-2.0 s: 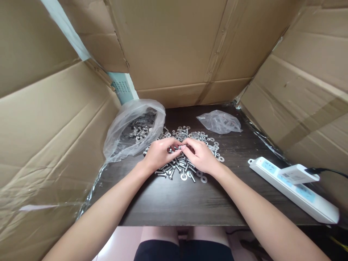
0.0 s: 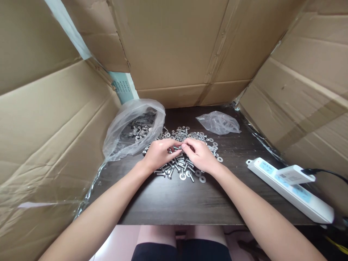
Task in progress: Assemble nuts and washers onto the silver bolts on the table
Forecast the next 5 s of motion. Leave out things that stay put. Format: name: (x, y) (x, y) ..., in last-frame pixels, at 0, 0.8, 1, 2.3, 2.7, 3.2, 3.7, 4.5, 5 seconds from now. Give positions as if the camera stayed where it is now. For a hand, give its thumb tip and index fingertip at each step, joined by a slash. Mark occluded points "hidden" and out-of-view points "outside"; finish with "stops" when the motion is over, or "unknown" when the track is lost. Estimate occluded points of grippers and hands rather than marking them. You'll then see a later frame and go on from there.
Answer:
silver bolt with washer and nut: (178, 147) (179, 147) (179, 147) (179, 148) (178, 148) (178, 148) (170, 135) (148, 130) (174, 149)
left hand: (180, 150)/(182, 146) (180, 151)/(182, 147) (180, 150)/(181, 146) (180, 150)/(182, 146) (179, 150)/(182, 146) (179, 150)/(181, 146) (169, 138)/(169, 133) (149, 132)/(147, 128) (174, 150)/(176, 150)
right hand: (183, 145)/(184, 151) (183, 145)/(185, 152) (183, 147)/(182, 148) (182, 147)/(183, 151) (182, 147)/(182, 151) (182, 148)/(181, 150) (190, 142)/(186, 144) (189, 155)/(187, 153) (183, 152)/(181, 151)

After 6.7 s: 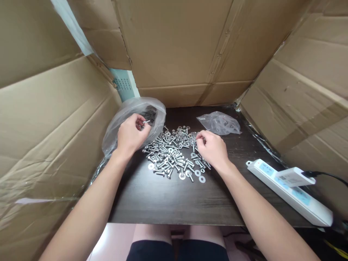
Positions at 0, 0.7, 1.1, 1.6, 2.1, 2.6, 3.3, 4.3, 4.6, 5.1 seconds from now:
silver bolt: hidden hidden hidden hidden hidden hidden (172, 144) (175, 147) (182, 149) (180, 150)
left hand: (146, 125)/(145, 122) (147, 132)/(148, 129) (147, 131)/(149, 127) (155, 128)/(156, 125) (172, 148)/(174, 145) (174, 149)/(176, 145) (174, 146)/(173, 144) (176, 148)/(177, 146) (178, 152)/(178, 150) (177, 153)/(178, 151)
right hand: (201, 140)/(197, 141) (193, 148)/(190, 147) (192, 148)/(189, 148) (192, 148)/(188, 148) (184, 148)/(179, 150) (194, 156)/(191, 159) (198, 164)/(195, 162) (191, 153)/(191, 153) (186, 146)/(186, 147) (186, 149)/(183, 148)

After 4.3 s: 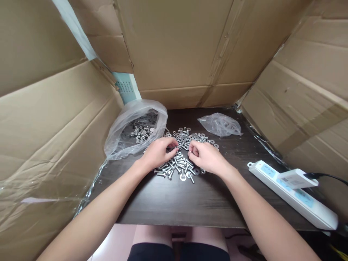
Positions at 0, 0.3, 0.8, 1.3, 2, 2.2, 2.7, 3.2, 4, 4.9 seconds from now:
silver bolt: (176, 148) (183, 150) (181, 151) (180, 151) (181, 151) (181, 150) (180, 148) (180, 145) (180, 148) (173, 138)
left hand: (177, 150)/(178, 148) (179, 154)/(179, 151) (178, 155)/(179, 153) (178, 155)/(179, 153) (179, 154)/(181, 152) (178, 153)/(180, 151) (177, 151)/(177, 150) (177, 149)/(178, 146) (179, 154)/(186, 145) (173, 141)/(174, 137)
right hand: (192, 154)/(192, 154) (187, 148)/(187, 148) (187, 150)/(184, 149) (186, 151)/(183, 148) (188, 150)/(182, 148) (189, 149)/(181, 146) (184, 152)/(176, 146) (187, 147)/(182, 143) (184, 149)/(184, 150) (184, 148)/(182, 150)

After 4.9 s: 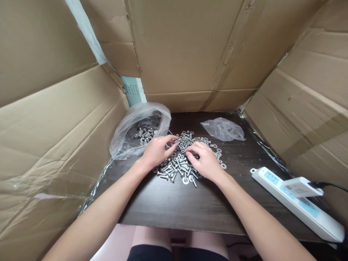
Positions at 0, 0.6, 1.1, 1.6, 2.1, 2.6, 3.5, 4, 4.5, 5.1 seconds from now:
silver bolt: (177, 141) (178, 145) (182, 151) stops
left hand: (176, 144)/(178, 140) (177, 148)/(180, 143) (178, 155)/(181, 152) (182, 154)/(182, 151) (181, 154)/(182, 152) (181, 152)/(183, 149) (181, 153)/(183, 152) (182, 153)/(183, 152) stops

